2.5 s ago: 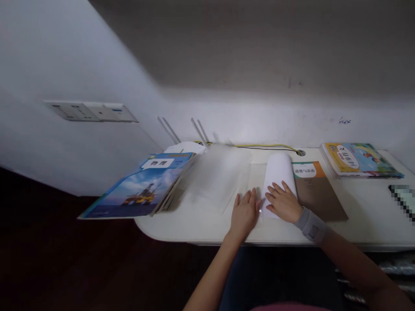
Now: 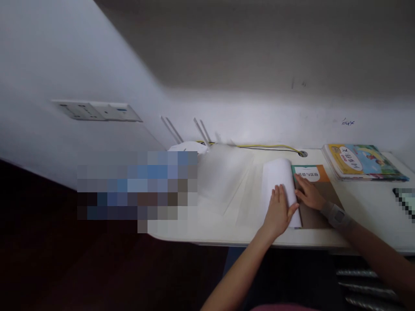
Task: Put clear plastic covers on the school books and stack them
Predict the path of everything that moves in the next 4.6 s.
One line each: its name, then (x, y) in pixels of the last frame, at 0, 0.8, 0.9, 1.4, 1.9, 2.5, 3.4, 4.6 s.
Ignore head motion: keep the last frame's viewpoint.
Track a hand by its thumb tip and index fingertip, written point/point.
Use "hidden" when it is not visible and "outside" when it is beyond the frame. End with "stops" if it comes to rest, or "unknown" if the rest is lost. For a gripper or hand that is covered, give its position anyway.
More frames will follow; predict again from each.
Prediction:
green illustrated textbook: (297, 195) (293, 196) (293, 196) (293, 196) (293, 196) (294, 196) (303, 200) (292, 203)
clear plastic book cover: (255, 192) (250, 194) (249, 194) (250, 195) (249, 195) (249, 193) (301, 199) (292, 203)
left hand: (295, 206)/(282, 186) (295, 218)/(281, 199) (293, 217)/(279, 199) (295, 218)/(285, 199) (284, 212)/(277, 198) (239, 200)/(234, 184) (310, 194)/(301, 178) (277, 168)/(270, 172)
right hand: (295, 191)/(293, 174) (289, 202)/(285, 183) unknown

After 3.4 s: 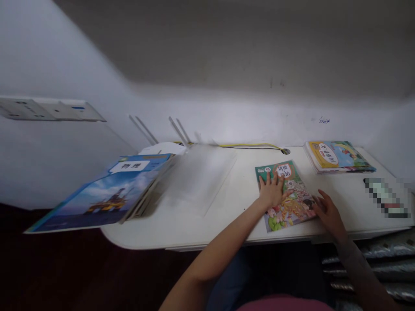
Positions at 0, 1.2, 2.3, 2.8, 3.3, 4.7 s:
green illustrated textbook: (285, 195) (276, 200) (268, 195) stops
clear plastic book cover: (284, 195) (276, 200) (268, 195) stops
left hand: (292, 189)/(284, 175) (260, 166)/(254, 170) (242, 169)/(239, 161) (265, 182)/(263, 170) (247, 178)/(240, 170) (242, 174)/(238, 170)

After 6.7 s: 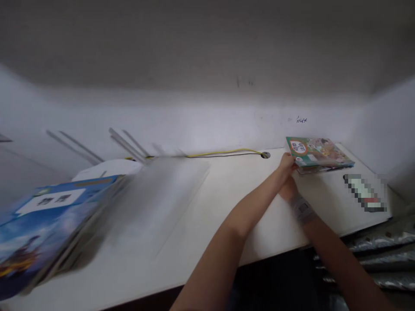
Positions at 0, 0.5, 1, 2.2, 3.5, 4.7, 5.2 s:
clear plastic book cover: hidden hidden hidden (231, 171) (201, 230) stops
blue physics textbook: hidden hidden hidden hidden outside hidden (242, 199)
right hand: (275, 179)/(272, 171) (276, 183)/(273, 175) (278, 181)/(275, 176) (246, 207)/(261, 185) (264, 233)/(260, 218) (251, 242)/(244, 230) (253, 241)/(253, 215)

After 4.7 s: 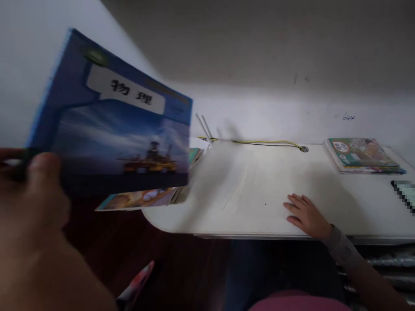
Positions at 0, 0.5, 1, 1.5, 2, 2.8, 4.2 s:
clear plastic book cover: (272, 183) (272, 183) (270, 183) (265, 185) (254, 187) (259, 192) (276, 189)
blue physics textbook: hidden (289, 177) (292, 177) (295, 178) (266, 170) (256, 188) (259, 185)
right hand: (290, 217)/(284, 206) (295, 214)/(295, 194) unknown

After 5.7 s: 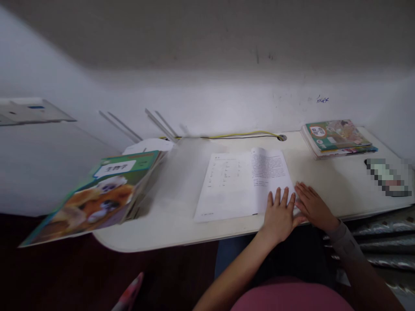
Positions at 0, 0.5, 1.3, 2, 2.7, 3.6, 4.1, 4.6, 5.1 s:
blue physics textbook: hidden (250, 184) (251, 185) (253, 186) (259, 184) (261, 183) (266, 183) stops
right hand: (297, 204)/(293, 188) (297, 204)/(293, 189) (299, 193)/(299, 176) (298, 194)/(299, 176) (299, 194)/(300, 176) (269, 207)/(270, 188) (275, 209)/(275, 190) (278, 211)/(278, 190) (278, 203)/(277, 190)

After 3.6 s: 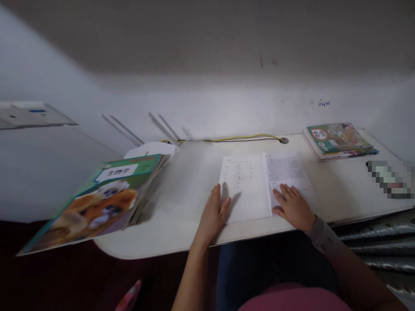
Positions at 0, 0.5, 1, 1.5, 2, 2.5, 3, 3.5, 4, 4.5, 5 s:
clear plastic book cover: (259, 187) (261, 187) (262, 187) (260, 188) (260, 187) (261, 186) (253, 185) (249, 184) (249, 184) (250, 185) (237, 183)
blue physics textbook: (265, 186) (269, 185) (271, 185) (271, 186) (270, 185) (269, 185) (296, 177) (295, 181) (295, 182) (298, 183) (287, 184)
left hand: (227, 200)/(220, 185) (229, 201)/(221, 186) (231, 201)/(223, 187) (222, 198)/(221, 188) (221, 190)/(222, 190) (232, 185)/(229, 192) (303, 163)/(300, 171) (272, 198)/(266, 185) (278, 204)/(271, 188) (281, 205)/(274, 188) (245, 198)/(239, 185)
right hand: (273, 209)/(274, 191) (279, 211)/(279, 192) (282, 214)/(282, 192) (283, 205)/(281, 192) (270, 209)/(267, 195) (269, 210)/(266, 195) (316, 153)/(297, 153) (312, 180)/(307, 167) (317, 179)/(313, 174) (304, 183)/(294, 174) (255, 200)/(252, 188)

